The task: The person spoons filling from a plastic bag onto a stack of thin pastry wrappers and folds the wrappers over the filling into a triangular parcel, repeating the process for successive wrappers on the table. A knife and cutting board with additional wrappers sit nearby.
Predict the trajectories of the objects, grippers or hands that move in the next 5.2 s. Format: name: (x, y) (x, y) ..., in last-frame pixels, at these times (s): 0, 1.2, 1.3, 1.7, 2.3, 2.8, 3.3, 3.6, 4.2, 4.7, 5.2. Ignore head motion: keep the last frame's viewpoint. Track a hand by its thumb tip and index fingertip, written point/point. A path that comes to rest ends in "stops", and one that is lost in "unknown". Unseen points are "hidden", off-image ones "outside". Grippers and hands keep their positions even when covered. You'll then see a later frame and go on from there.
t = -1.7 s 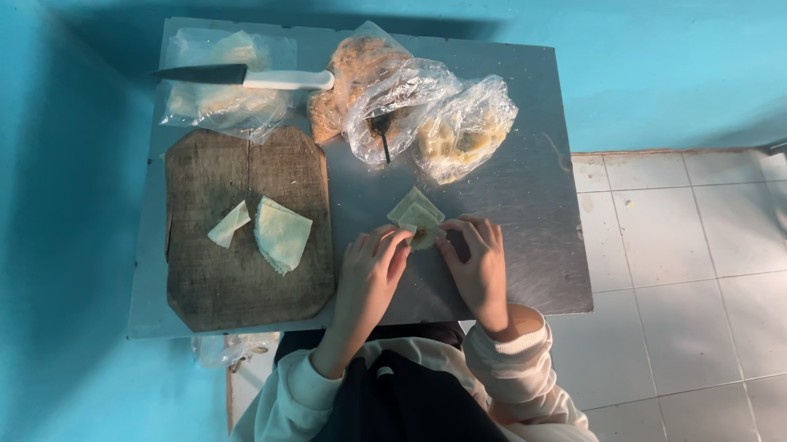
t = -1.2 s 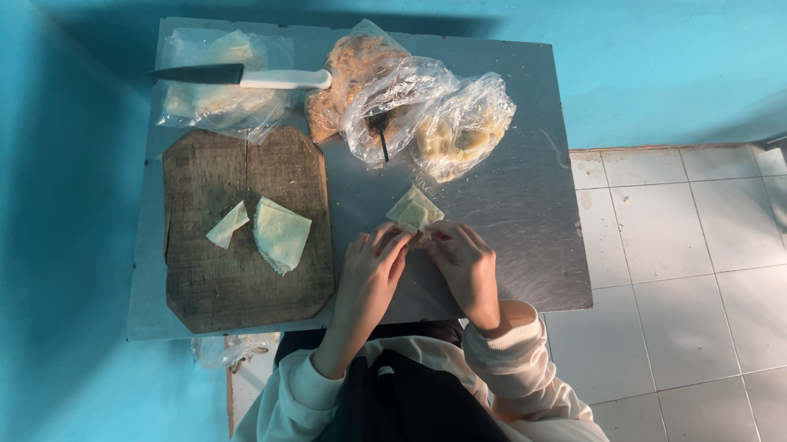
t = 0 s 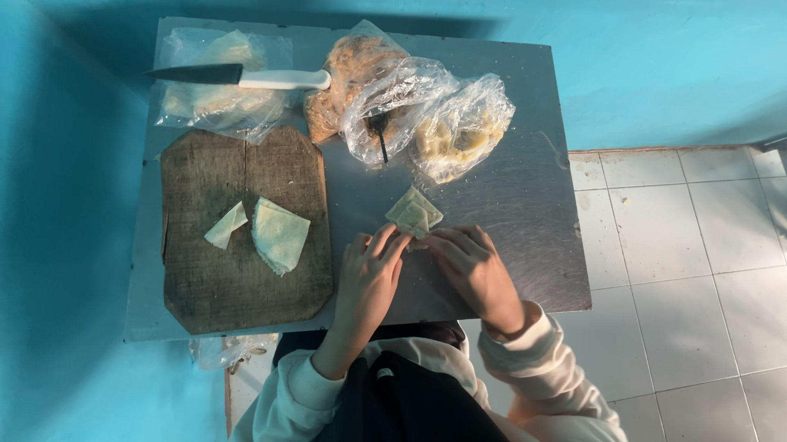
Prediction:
left hand: (401, 258)/(407, 232) (403, 238)/(404, 225) (404, 238)/(403, 230) (404, 241)/(401, 230) (402, 229)/(393, 229) (399, 228)/(405, 220) (400, 233)/(399, 223) (402, 226)/(395, 221) (401, 218)/(387, 217) (403, 225)/(401, 207) (404, 222)/(397, 215)
right hand: (435, 257)/(425, 236) (427, 242)/(423, 227) (428, 244)/(421, 228) (426, 245)/(420, 228) (426, 229)/(420, 215) (432, 230)/(427, 219) (431, 234)/(426, 221) (432, 222)/(427, 215) (425, 213)/(434, 208) (429, 220)/(415, 212) (419, 224)/(413, 211)

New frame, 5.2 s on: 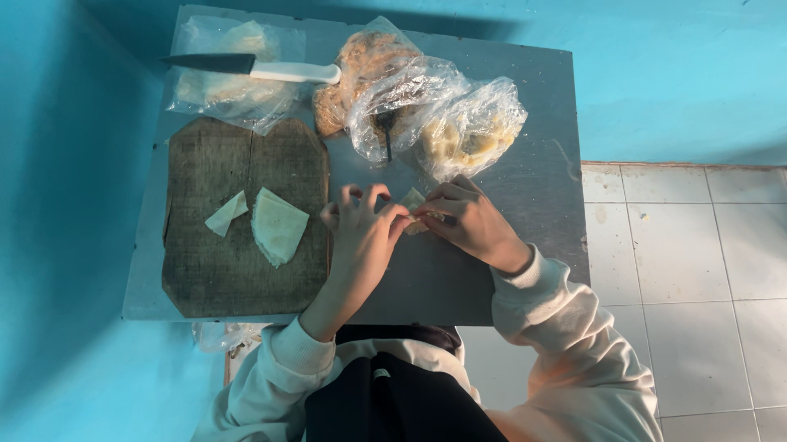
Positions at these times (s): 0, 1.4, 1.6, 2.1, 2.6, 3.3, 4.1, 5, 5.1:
thin pastry wrapper: (413, 214) (410, 202) (407, 202) (406, 192) (482, 251) hidden hidden hidden hidden
small black spoon: (387, 138) (387, 138) (387, 138) (387, 138) (387, 138) (387, 138) (387, 138) (405, 118) (406, 118)
left hand: (408, 222)/(402, 215) (403, 208)/(399, 202) (401, 212)/(399, 189) (401, 212)/(393, 193) (405, 212)/(398, 195) (397, 208)/(396, 196) (396, 217)/(375, 216) (406, 215)/(392, 220) (407, 216)/(392, 221)
right hand: (423, 225)/(418, 212) (426, 215)/(417, 202) (424, 213)/(417, 198) (422, 198)/(417, 183) (509, 266)/(507, 249) (454, 247)/(444, 245) (512, 369)/(489, 349) (416, 130)/(410, 111) (417, 128)/(411, 109)

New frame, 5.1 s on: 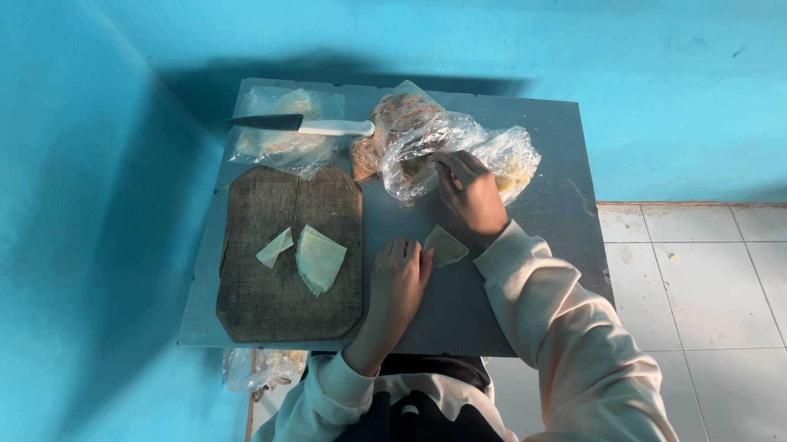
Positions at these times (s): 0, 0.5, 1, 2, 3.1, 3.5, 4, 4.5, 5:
small black spoon: (430, 162) (428, 158) (435, 152) (468, 236) (461, 246) (468, 240) (462, 243) (468, 241) (469, 239)
right hand: (440, 171)/(434, 155) (436, 166)/(432, 148) (451, 156)/(442, 145) (503, 236)/(489, 232) (498, 260)/(485, 255) (507, 243)/(495, 238) (496, 253)/(486, 247) (509, 250)/(499, 245) (507, 238)/(494, 234)

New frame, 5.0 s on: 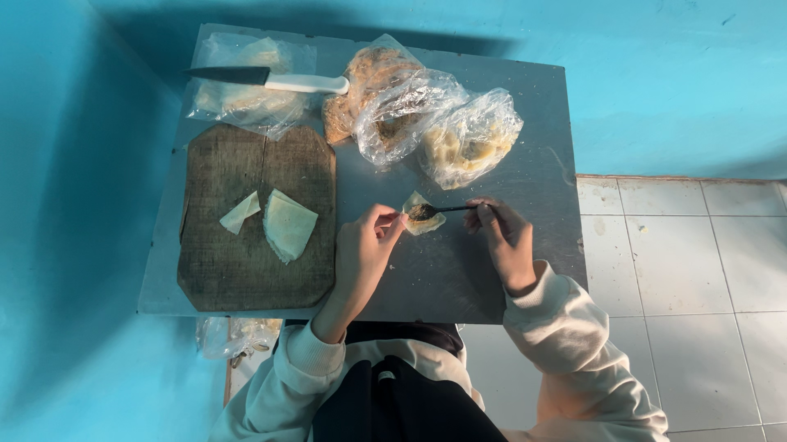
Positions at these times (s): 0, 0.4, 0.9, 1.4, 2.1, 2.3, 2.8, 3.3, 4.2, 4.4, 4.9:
small black spoon: (448, 209) (427, 143) (403, 136) stops
left hand: (407, 217)/(394, 216) (410, 222)/(401, 216) (413, 220)/(411, 215) (410, 224)/(412, 214) (413, 222)/(411, 217) (414, 222)/(411, 217) (414, 222)/(411, 217) (415, 225)/(413, 218) (411, 230)/(415, 216) (411, 230)/(415, 216) (410, 239)/(413, 221)
right hand: (486, 208)/(474, 204) (461, 164)/(456, 143) (452, 215)/(456, 195) (448, 219)/(450, 206) (453, 218)/(460, 205) (453, 218)/(458, 208) (445, 216)/(451, 204) (436, 230)/(431, 213) (430, 234)/(423, 215) (436, 233)/(424, 213) (455, 240)/(429, 216)

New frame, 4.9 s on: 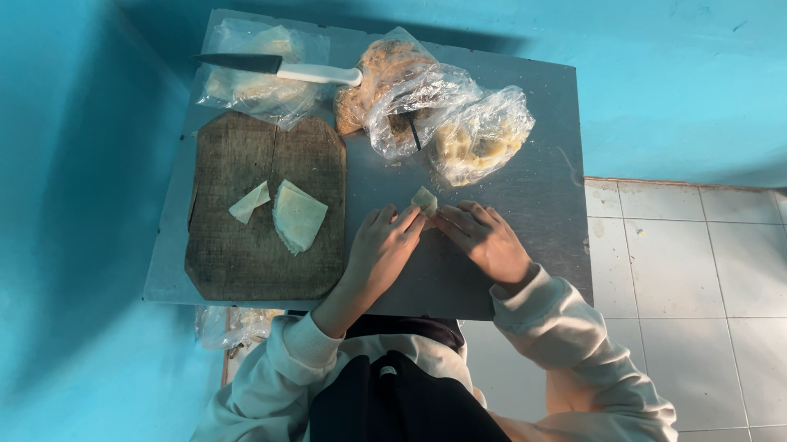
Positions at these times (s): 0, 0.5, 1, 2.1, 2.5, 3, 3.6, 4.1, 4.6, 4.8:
left hand: (414, 235)/(418, 217) (414, 226)/(410, 227) (415, 224)/(408, 226) (414, 218)/(412, 211) (413, 211)/(410, 208) (411, 203)/(395, 207) (410, 214)/(405, 207) (410, 209)/(403, 206) (406, 196)/(394, 197) (407, 195)/(392, 196)
right hand: (459, 237)/(434, 212) (454, 235)/(432, 212) (435, 221)/(434, 207) (434, 225)/(431, 211) (436, 218)/(430, 205) (429, 211)/(431, 197) (435, 218)/(433, 205) (436, 210)/(434, 198) (431, 198)/(430, 188) (435, 203)/(423, 194)

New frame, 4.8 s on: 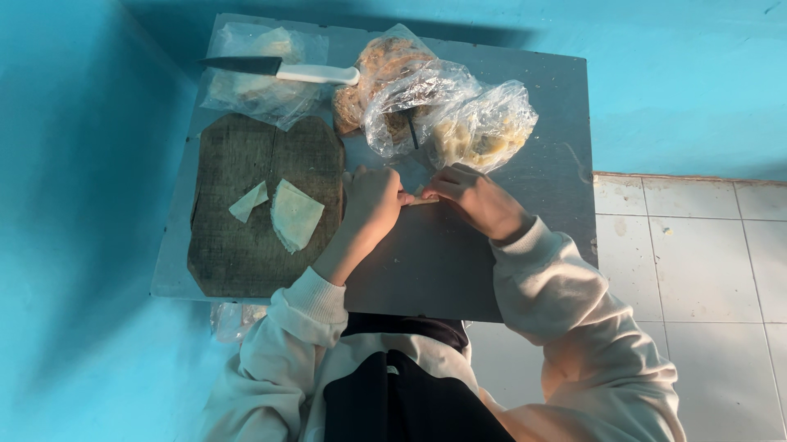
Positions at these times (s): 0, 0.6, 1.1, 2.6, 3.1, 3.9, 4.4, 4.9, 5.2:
thin pastry wrapper: (422, 198) (418, 198) (418, 193) (419, 183) (413, 178) (487, 271) hidden hidden hidden
left hand: (413, 193)/(399, 194) (410, 195)/(409, 193) (413, 197)/(406, 192) (399, 189)/(408, 186) (388, 186)/(402, 162) (390, 224)/(403, 198) (373, 233)/(387, 218) (384, 254)/(399, 240) (395, 265)/(410, 248)
right hand: (440, 201)/(428, 192) (430, 202)/(423, 192) (428, 206)/(422, 193) (435, 190)/(422, 179) (426, 192)/(417, 171) (510, 290)/(503, 271) (459, 268)/(445, 269) (448, 253)/(438, 253) (464, 276)/(455, 277)

